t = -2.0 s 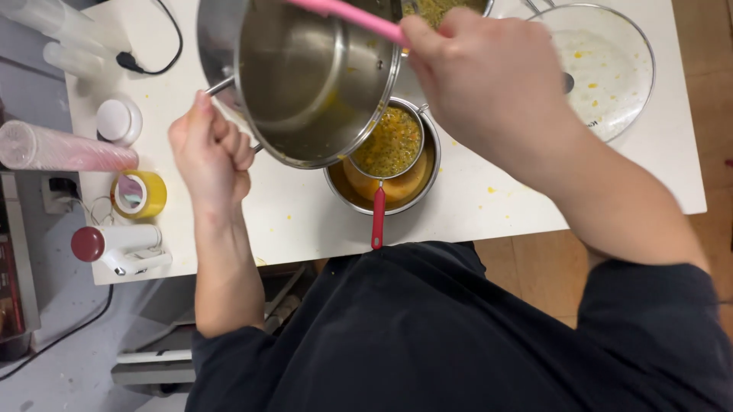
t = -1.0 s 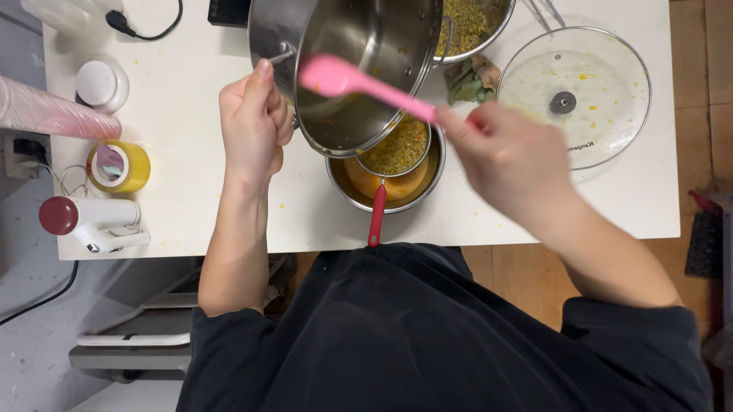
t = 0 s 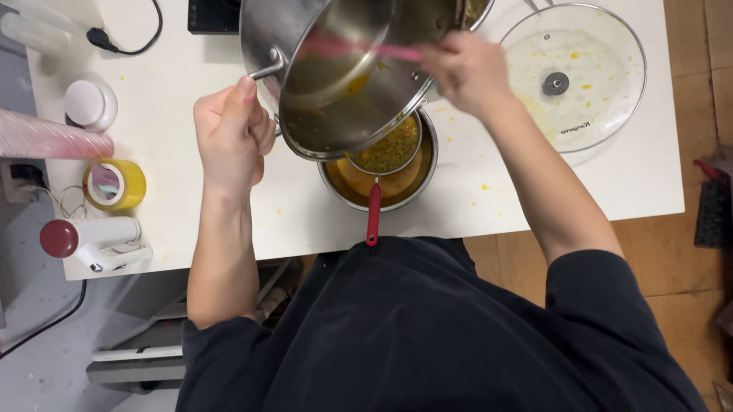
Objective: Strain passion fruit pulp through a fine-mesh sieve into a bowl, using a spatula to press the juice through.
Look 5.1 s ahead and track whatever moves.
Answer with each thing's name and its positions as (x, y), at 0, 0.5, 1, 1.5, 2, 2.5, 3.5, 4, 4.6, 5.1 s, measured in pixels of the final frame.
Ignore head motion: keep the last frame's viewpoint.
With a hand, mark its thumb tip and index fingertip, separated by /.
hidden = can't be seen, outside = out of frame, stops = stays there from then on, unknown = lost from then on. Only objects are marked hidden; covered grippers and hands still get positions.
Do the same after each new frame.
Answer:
large stainless steel pot: (347, 59) (343, 63) (339, 64) (332, 69) (320, 69) (321, 63) (335, 63) (344, 71) (339, 73) (351, 64)
pink silicone spatula: (376, 49) (371, 67) (372, 82) (411, 33) (456, 16) (433, 17) (392, 108) (457, 89) (450, 86) (425, 91)
left hand: (240, 81)/(239, 128) (240, 80)/(239, 129) (237, 79)/(239, 127) (235, 79)/(238, 130) (234, 76)/(242, 126) (239, 80)/(248, 129) (303, 111)/(261, 154) (303, 135)/(250, 173) (309, 138)/(257, 167) (308, 133)/(255, 161)
right hand: (430, 57)/(428, 47) (441, 70)/(430, 58) (427, 95)/(418, 87) (452, 76)/(445, 65) (481, 49)/(471, 25) (475, 74)/(466, 53) (429, 150)/(417, 129) (460, 91)/(454, 77) (467, 97)/(456, 79) (438, 106)/(430, 83)

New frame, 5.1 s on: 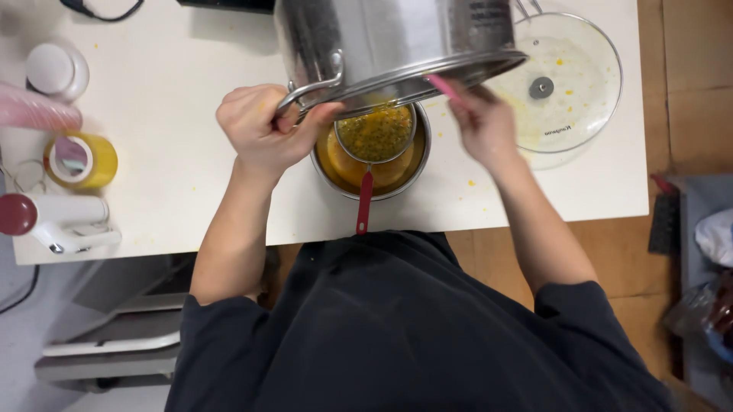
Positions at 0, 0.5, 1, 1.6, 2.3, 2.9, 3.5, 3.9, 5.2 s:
large stainless steel pot: (397, 44) (395, 49) (399, 52) (398, 58) (380, 56) (380, 59) (374, 61) (376, 57) (375, 63)
pink silicone spatula: (442, 87) (436, 102) (433, 123) (424, 131) (445, 127) (419, 136) (447, 97) (417, 126) (417, 143)
left hand: (342, 110)/(280, 133) (338, 96)/(277, 124) (351, 110)/(284, 131) (354, 106)/(286, 125) (346, 97)/(282, 122) (350, 94)/(280, 119) (347, 96)/(282, 121) (352, 103)/(286, 127) (360, 106)/(301, 127)
right hand: (453, 103)/(449, 80) (478, 140)/(458, 120) (467, 151)/(457, 134) (469, 159)/(459, 143) (489, 170)/(486, 149) (469, 170)/(462, 149) (472, 142)/(469, 121) (463, 155)/(456, 138) (460, 178)/(454, 161)

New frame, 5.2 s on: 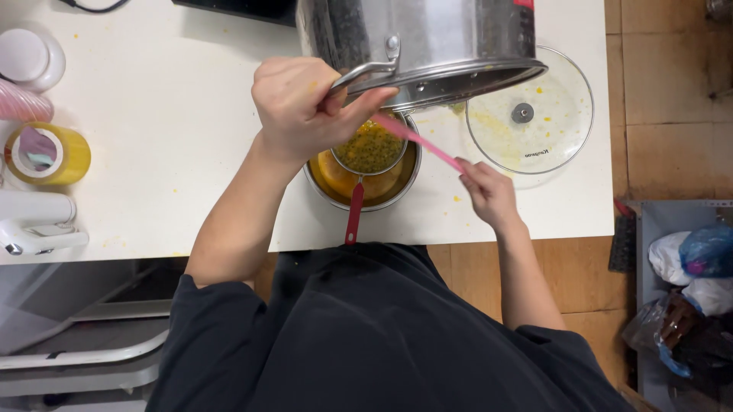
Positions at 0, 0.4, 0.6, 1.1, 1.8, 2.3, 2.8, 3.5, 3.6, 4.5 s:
large stainless steel pot: (419, 46) (410, 48) (406, 49) (365, 56) (154, 40) (184, 114) (196, 118) stops
pink silicone spatula: (419, 140) (445, 131) (428, 137) (513, 107) outside outside outside (392, 129) (401, 135) (393, 137)
mesh sieve with red handle: (369, 147) (369, 147) (369, 147) (369, 147) (369, 147) (369, 147) (369, 147) (357, 124) (363, 124) (369, 124)
left hand: (393, 91)/(329, 109) (392, 94)/(332, 110) (392, 94)/(334, 109) (324, 59)/(264, 98) (63, 88)/(58, 144) (109, 150)/(123, 169) (128, 185)/(149, 180) (352, 215)/(341, 211) (348, 212)/(343, 211) (327, 179)/(326, 180)
right hand: (459, 177)/(455, 160) (485, 170)/(481, 155) (476, 167)/(469, 155) (494, 166)/(484, 167) outside/(306, 9) (258, 23)/(257, 38) (372, 49)/(371, 55) (431, 146)/(413, 132) (435, 149)/(416, 135) (420, 160)/(410, 145)

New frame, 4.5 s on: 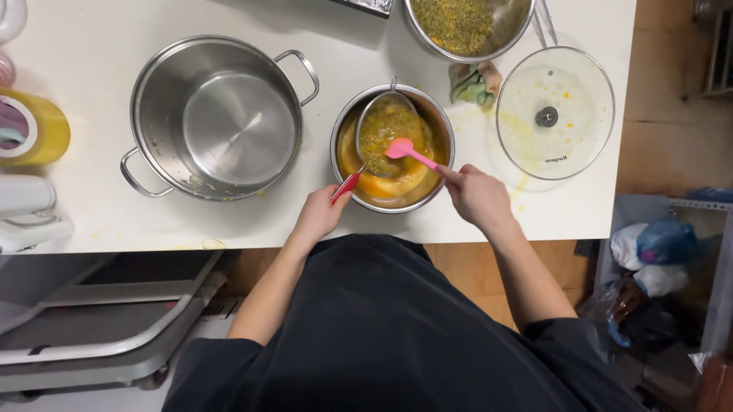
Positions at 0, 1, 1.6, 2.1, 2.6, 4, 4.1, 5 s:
pink silicone spatula: (421, 159) (420, 149) (407, 157) (408, 147) (418, 148) (437, 139) (418, 146) (409, 149)
mesh sieve with red handle: (388, 136) (383, 129) (386, 131) (385, 128) (390, 125) stops
left hand: (349, 193)/(344, 191) (343, 191)/(339, 210) (347, 194)/(341, 212) (350, 193)/(345, 214) (365, 194)/(356, 200) (366, 191)/(365, 195) stops
right hand: (448, 185)/(438, 168) (452, 184)/(445, 167) (435, 186)/(425, 168) (435, 180)/(427, 163) (445, 186)/(439, 166) (466, 181)/(461, 163) (449, 185)/(443, 166) (439, 177)/(427, 160)

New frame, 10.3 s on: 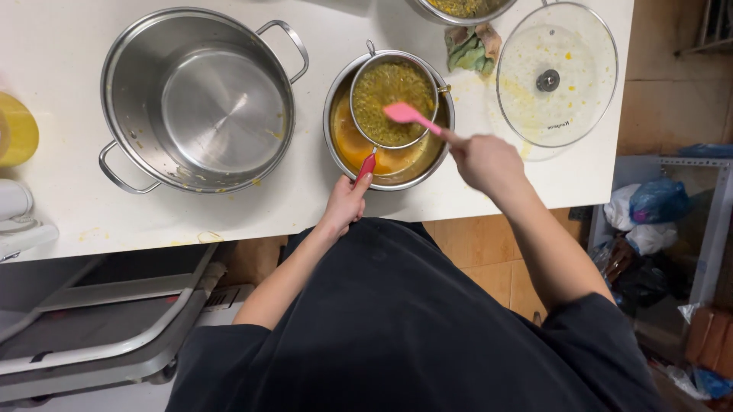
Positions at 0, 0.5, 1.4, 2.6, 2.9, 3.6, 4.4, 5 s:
pink silicone spatula: (426, 122) (420, 115) (420, 113) (425, 117) (423, 115) (417, 137) (424, 110) (428, 121)

